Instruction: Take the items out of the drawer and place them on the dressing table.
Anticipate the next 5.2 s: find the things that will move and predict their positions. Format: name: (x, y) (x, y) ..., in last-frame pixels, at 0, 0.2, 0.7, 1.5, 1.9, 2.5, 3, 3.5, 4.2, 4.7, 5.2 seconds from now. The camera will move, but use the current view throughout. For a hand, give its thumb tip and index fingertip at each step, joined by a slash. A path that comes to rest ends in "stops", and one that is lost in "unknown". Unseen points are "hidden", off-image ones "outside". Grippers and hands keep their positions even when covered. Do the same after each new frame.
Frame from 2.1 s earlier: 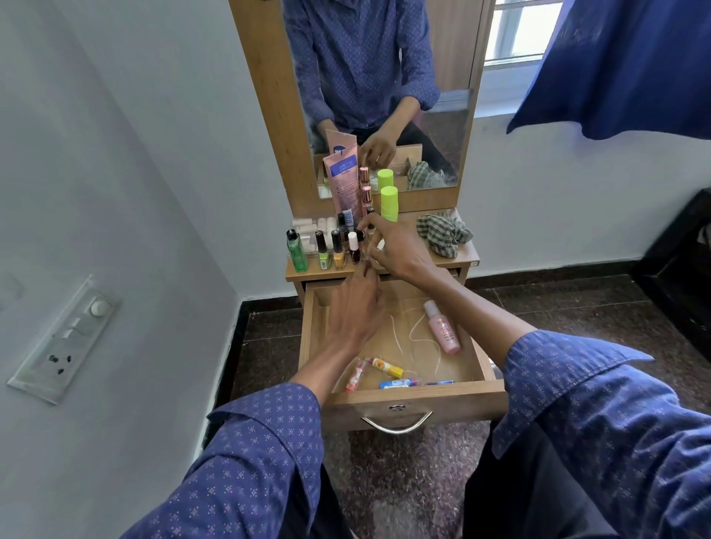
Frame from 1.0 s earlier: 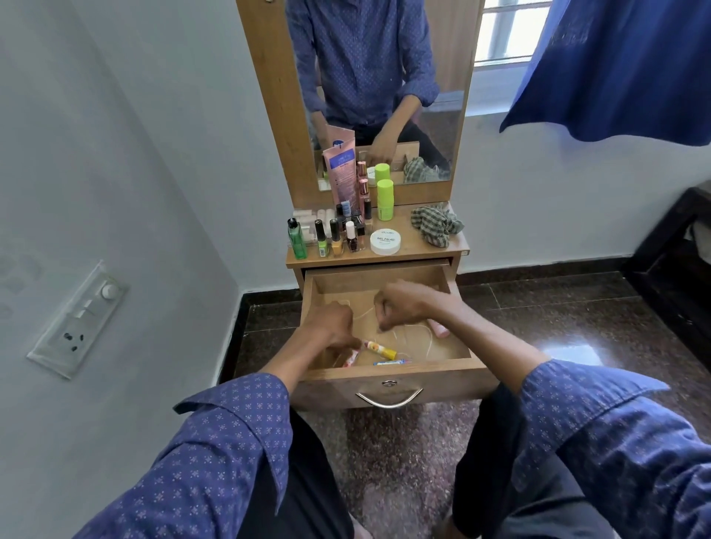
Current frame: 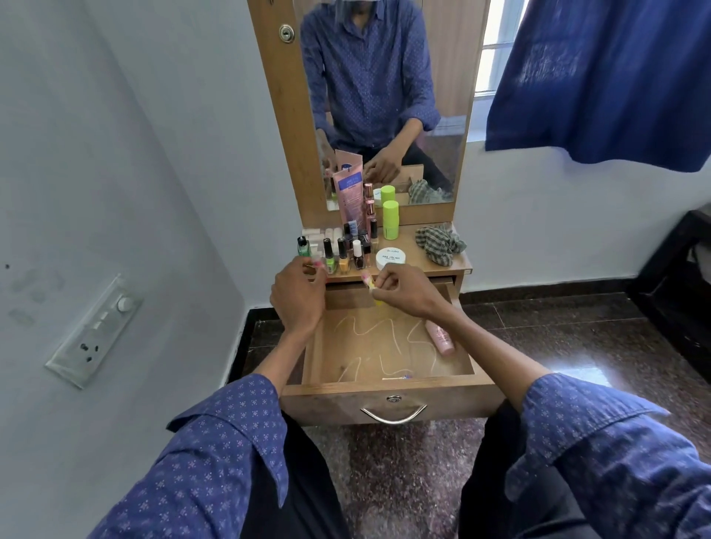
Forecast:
yellow lip balm tube: (373, 289) (377, 277) (401, 231) (388, 233) stops
blue lip balm tube with pink lettering: (396, 378) (396, 378) (396, 378) (396, 378) (396, 378) (396, 378) (396, 378) (403, 375) (381, 324) (388, 298) (398, 264)
small blue spray bottle: (434, 379) (434, 379) (434, 379) (434, 379) (434, 379) (434, 379) hidden hidden hidden hidden (414, 375)
left hand: (320, 264)/(314, 261) (320, 261)/(312, 257) (323, 265)/(313, 260) (326, 274)/(316, 273) (324, 273)/(317, 272) (324, 276)/(316, 272) (389, 352)/(387, 350) (391, 373)/(393, 375) (390, 317)/(385, 318) (388, 296)/(384, 290) (400, 264)/(399, 250)
right hand: (374, 297)/(380, 292) (377, 284)/(386, 282) (398, 237)/(405, 237) (386, 244)/(391, 241) (388, 244)/(394, 245) (397, 244)/(401, 241) (391, 309)/(395, 307) (432, 370)/(433, 370) (428, 367)/(433, 371) (425, 372)/(436, 374) (428, 370)/(419, 372)

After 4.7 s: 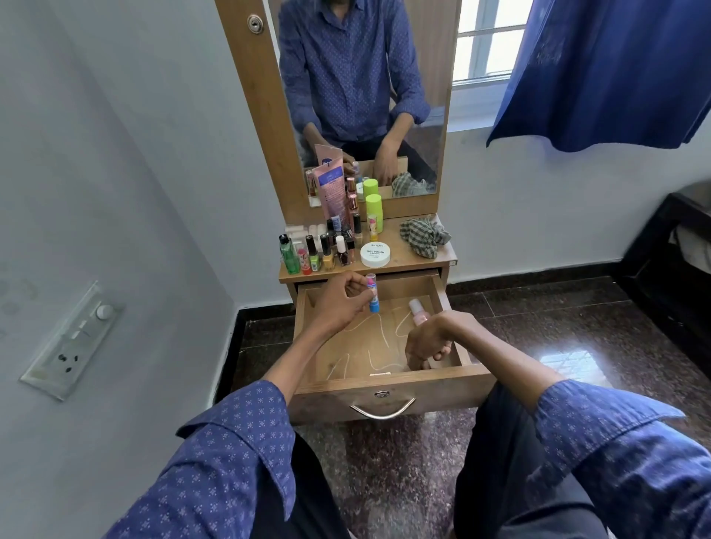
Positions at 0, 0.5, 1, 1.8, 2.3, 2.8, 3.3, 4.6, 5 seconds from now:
blue lip balm tube with pink lettering: (372, 293) (379, 259) (386, 227) stops
small blue spray bottle: hidden (401, 370) (405, 305) (394, 238) stops
pink bottle with white cap: (420, 316) (420, 316) (420, 316) (420, 316) (420, 316) (419, 332) (410, 305) (397, 201) (395, 202)
left hand: (373, 292)/(368, 286) (382, 259)/(381, 244) (391, 217)/(383, 216) (384, 217)/(375, 208) (399, 243)/(396, 241) (371, 292)/(368, 292) (347, 291)/(344, 289) (344, 297)/(341, 292) (345, 298)/(342, 291)
right hand: (413, 365)/(424, 367) (416, 364)/(408, 366) (405, 299)/(404, 298) (393, 231)/(403, 228) (420, 249)/(423, 253) (419, 315)/(418, 304) (393, 300)/(402, 279) (396, 195)/(404, 170) (394, 201)/(408, 172)

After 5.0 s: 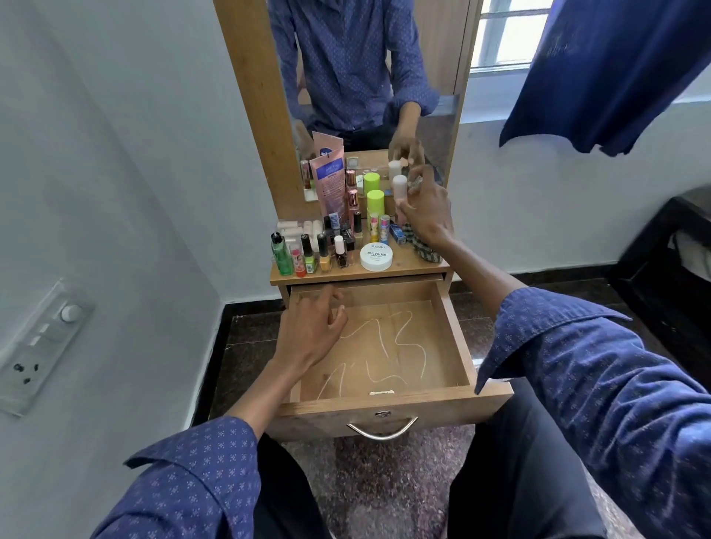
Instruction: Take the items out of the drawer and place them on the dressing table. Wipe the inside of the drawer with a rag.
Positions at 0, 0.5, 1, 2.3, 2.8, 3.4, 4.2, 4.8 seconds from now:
green checkered rag: (423, 246) (423, 246) (423, 246) (423, 246) (430, 245) (400, 338) (339, 334) (331, 341)
left hand: (345, 305)/(341, 297) (344, 306)/(341, 300) (342, 308)/(342, 304) (319, 327)/(309, 313) (321, 339)/(302, 310) (313, 344)/(299, 314) (306, 349)/(297, 318) (296, 340)/(296, 315)
right hand: (399, 198)/(416, 167) (404, 207)/(423, 193) (401, 226)/(410, 217) (401, 240)/(408, 233) (434, 246)/(430, 224) (415, 319)/(408, 310) (364, 323)/(356, 321) (356, 332)/(348, 324)

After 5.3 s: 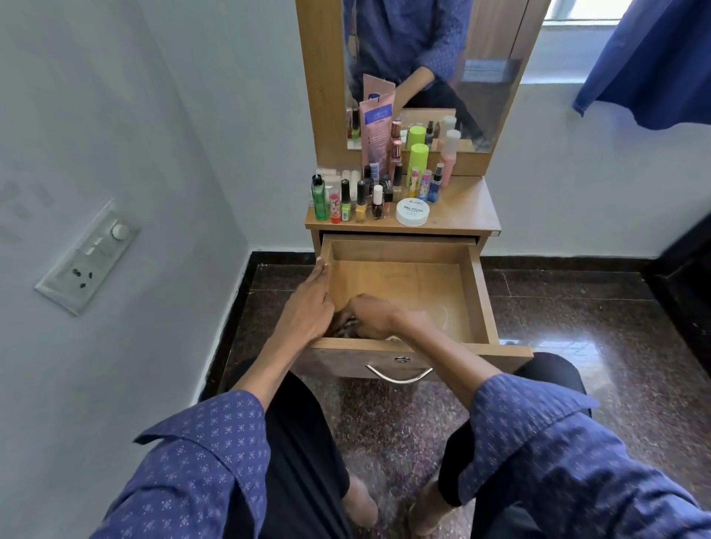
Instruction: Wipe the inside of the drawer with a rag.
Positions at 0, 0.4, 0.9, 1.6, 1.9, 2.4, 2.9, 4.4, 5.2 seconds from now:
green checkered rag: (347, 326) (380, 281) (381, 325) (426, 326) (426, 288) (452, 327) (441, 291) (341, 275) (338, 269)
left hand: (326, 290)/(328, 262) (330, 291)/(329, 263) (330, 293)/(329, 265) (336, 291)/(329, 265) (336, 291)/(330, 264) (336, 292)/(329, 266) (333, 293)/(328, 266) (307, 296)/(319, 270) (304, 297)/(316, 267)
right hand: (353, 331)/(334, 327) (393, 279)/(385, 272) (397, 322)/(374, 330) (439, 320)/(420, 332) (445, 290)/(428, 286) (448, 297)/(446, 300) (447, 273)/(444, 270) (343, 265)/(343, 256) (339, 258)/(338, 249)

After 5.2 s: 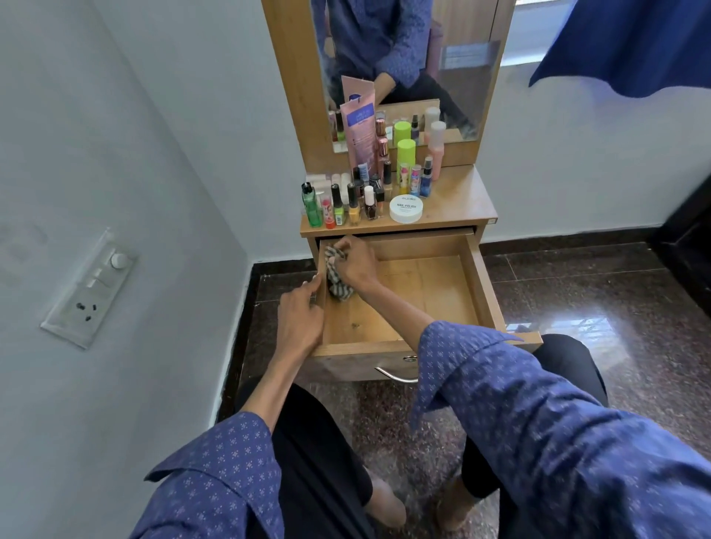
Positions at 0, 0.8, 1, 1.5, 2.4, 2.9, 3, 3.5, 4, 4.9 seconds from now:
green checkered rag: (338, 273) (326, 293) (321, 276) (327, 305) (347, 251) (352, 248) (337, 253) (435, 240) (407, 266) (344, 260)
left hand: (307, 305)/(315, 274) (293, 276)/(289, 267) (291, 274)/(287, 269) (302, 273)/(306, 270) (328, 293)/(328, 271) (334, 296)/(331, 274) (333, 297)/(330, 275) (335, 298)/(332, 274) (335, 296)/(331, 275) (330, 298)/(330, 279)
right hand: (337, 262)/(336, 254) (330, 282)/(318, 273) (330, 268)/(316, 259) (328, 294)/(321, 294) (362, 263)/(358, 246) (348, 259)/(344, 242) (351, 256)/(346, 242) (447, 256)/(455, 246) (417, 255)/(424, 248) (344, 260)/(346, 262)

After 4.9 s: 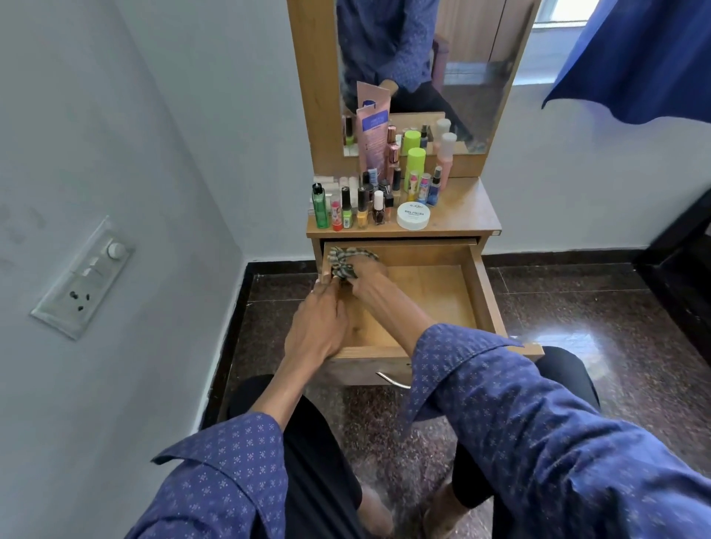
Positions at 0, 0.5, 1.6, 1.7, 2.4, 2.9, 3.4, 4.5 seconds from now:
green checkered rag: (348, 262) (420, 264) (359, 266) (351, 265) (349, 266) (352, 262) (348, 258) (493, 327)
left hand: (334, 300)/(335, 281) (337, 300)/(334, 276) (330, 307)/(332, 277) (330, 308)/(332, 277) (330, 308)/(333, 277) (332, 308)/(334, 279) (336, 303)/(336, 276) (349, 305)/(335, 276)
right hand: (349, 262)/(349, 265) (437, 258)/(440, 260) (361, 264)/(364, 266) (346, 265)/(352, 264) (346, 262)/(349, 265) (339, 260)/(353, 266) (348, 256)/(351, 257) (497, 338)/(488, 324)

